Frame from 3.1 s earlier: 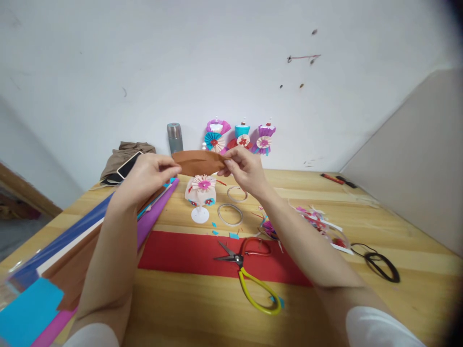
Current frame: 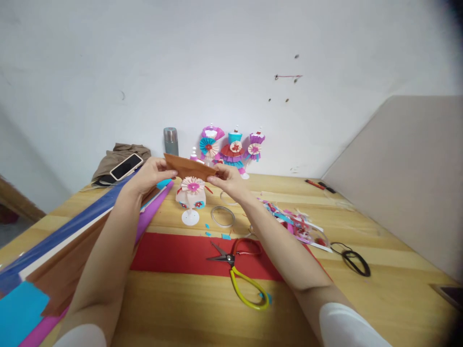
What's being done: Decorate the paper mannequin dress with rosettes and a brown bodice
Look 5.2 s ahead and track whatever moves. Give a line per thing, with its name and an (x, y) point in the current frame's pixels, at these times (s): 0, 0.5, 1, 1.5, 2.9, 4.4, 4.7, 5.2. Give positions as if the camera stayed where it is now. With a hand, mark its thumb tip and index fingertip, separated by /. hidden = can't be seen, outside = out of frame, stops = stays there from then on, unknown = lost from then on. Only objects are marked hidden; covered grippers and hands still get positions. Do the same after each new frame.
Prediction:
left hand: (182, 175)/(180, 172) (182, 176)/(180, 174) (181, 178)/(181, 172) (179, 178)/(179, 176) (191, 177)/(190, 165) (187, 179)/(188, 171) (185, 180)/(187, 172) (186, 174)/(184, 171)
right hand: (206, 179)/(210, 178) (205, 177)/(211, 179) (207, 179)/(213, 180) (206, 177)/(206, 175) (205, 175)/(206, 167) (204, 176)/(205, 168) (205, 177)/(209, 175) (207, 174)/(208, 169)

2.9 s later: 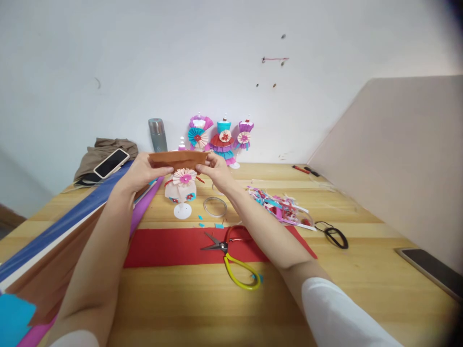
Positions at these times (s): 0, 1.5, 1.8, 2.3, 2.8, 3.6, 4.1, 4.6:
left hand: (178, 171)/(178, 158) (175, 173)/(175, 164) (173, 174)/(174, 165) (173, 167)/(171, 165) (168, 163)/(167, 156) (165, 157)/(166, 146) (160, 160)/(166, 156) (167, 164)/(169, 162)
right hand: (193, 167)/(194, 159) (193, 168)/(193, 160) (193, 169)/(197, 167) (195, 166)/(196, 161) (197, 162)/(199, 148) (207, 159)/(200, 157) (203, 155)/(206, 157) (207, 154)/(206, 157)

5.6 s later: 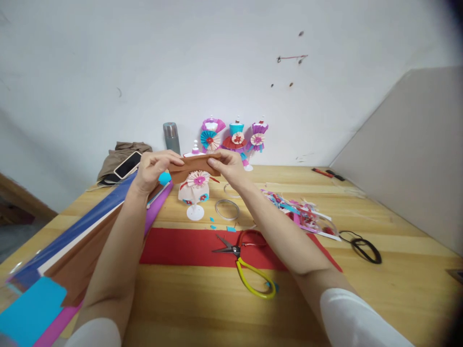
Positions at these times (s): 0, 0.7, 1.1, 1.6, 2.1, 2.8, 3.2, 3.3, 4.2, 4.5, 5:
left hand: (173, 159)/(182, 166) (183, 170)/(179, 162) (185, 167)/(176, 170) (184, 167)/(176, 168) (183, 166)/(177, 166) (185, 168)/(177, 166) (186, 165)/(181, 164) (187, 165)/(182, 163) (189, 165)/(188, 159) (188, 165)/(190, 156) (192, 168)/(188, 152)
right hand: (206, 160)/(209, 162) (207, 165)/(210, 165) (208, 169)/(208, 164) (210, 160)/(211, 163) (208, 167)/(213, 167) (209, 162)/(209, 162) (208, 160)/(209, 159) (209, 160)/(210, 159) (206, 159)/(207, 158) (203, 160)/(207, 159) (201, 164)/(204, 164)

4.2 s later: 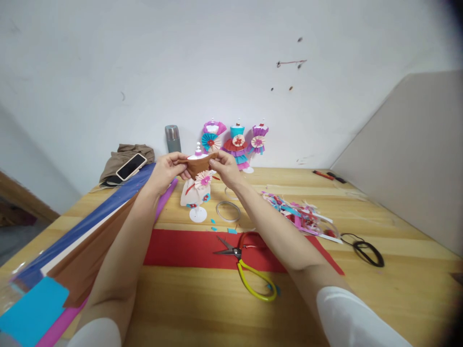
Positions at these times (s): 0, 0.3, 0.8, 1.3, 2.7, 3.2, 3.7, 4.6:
brown crepe paper strip: (198, 165) (197, 165) (194, 173) (203, 178) (193, 185) (183, 191) (181, 195) (193, 234)
mini mannequin in cream paper dress: (197, 189) (195, 189) (191, 193) (196, 196) (193, 202) (198, 214) (192, 209) (218, 233)
left hand: (190, 167)/(190, 161) (189, 167)/(192, 159) (194, 170)/(190, 155) (209, 172)/(201, 161) unknown
right hand: (207, 161)/(208, 160) (205, 163)/(208, 161) (203, 166)/(206, 166) (202, 167)/(208, 170) (199, 189)/(178, 173) (190, 196)/(180, 175) (184, 200)/(185, 177) (199, 239)/(194, 235)

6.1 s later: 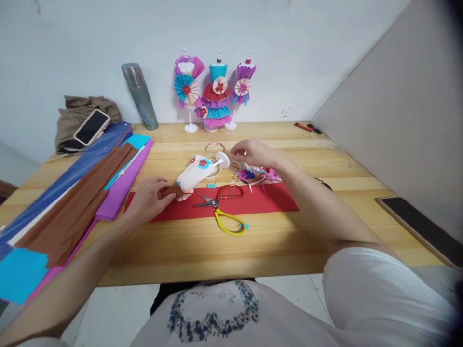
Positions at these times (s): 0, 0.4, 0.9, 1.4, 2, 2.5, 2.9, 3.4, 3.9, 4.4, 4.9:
brown crepe paper strip: (172, 191) (169, 191) (165, 182) (158, 181) (165, 202) stops
mini mannequin in cream paper dress: (192, 175) (191, 176) (188, 170) (181, 162) (187, 189) (184, 184) stops
white tape roll: (208, 173) (208, 173) (210, 168) (235, 153) (201, 143) (174, 155) (189, 146) (195, 144) (193, 149) (194, 163) (179, 162)
left hand: (174, 194)/(173, 190) (176, 195)/(174, 191) (168, 179)/(165, 181) (160, 184)/(158, 179) (172, 209)/(170, 197) (145, 162)/(148, 155) (173, 149)/(181, 135) (187, 164)/(197, 147) (193, 163)/(193, 165) (184, 150)/(180, 156) (178, 141)/(167, 148)
right hand: (236, 157)/(230, 158) (224, 176)/(218, 177) (223, 172)/(219, 178) (248, 157)/(245, 160) (213, 155)/(212, 158) (190, 164)/(188, 167) (193, 159)/(195, 159) (195, 155)/(201, 164) (195, 163)/(194, 169) (186, 158)/(193, 169) (228, 196)/(228, 199)

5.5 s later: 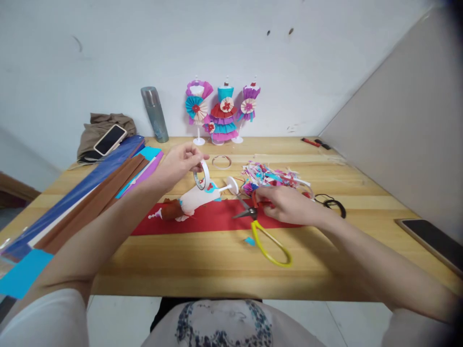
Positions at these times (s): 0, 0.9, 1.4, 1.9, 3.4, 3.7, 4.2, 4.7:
white tape roll: (201, 174) (222, 164) (218, 161) (214, 146) (232, 152) (228, 152) (229, 150) (226, 147)
scissors with yellow and red handles: (260, 224) (248, 162) (240, 153) (262, 196) (253, 223) stops
left hand: (206, 156)/(198, 160) (210, 152)/(205, 157) (207, 157)/(209, 162) (200, 146)/(195, 153) (226, 162)/(222, 169) (221, 158)/(218, 166) (221, 158)/(218, 165) (220, 154)/(215, 163)
right hand: (263, 207)/(258, 207) (226, 174)/(234, 166) (225, 165)/(230, 158) (253, 201)/(257, 196) (238, 171)/(241, 175) (233, 172)/(233, 170) (235, 169)/(231, 169) (233, 166)/(233, 145)

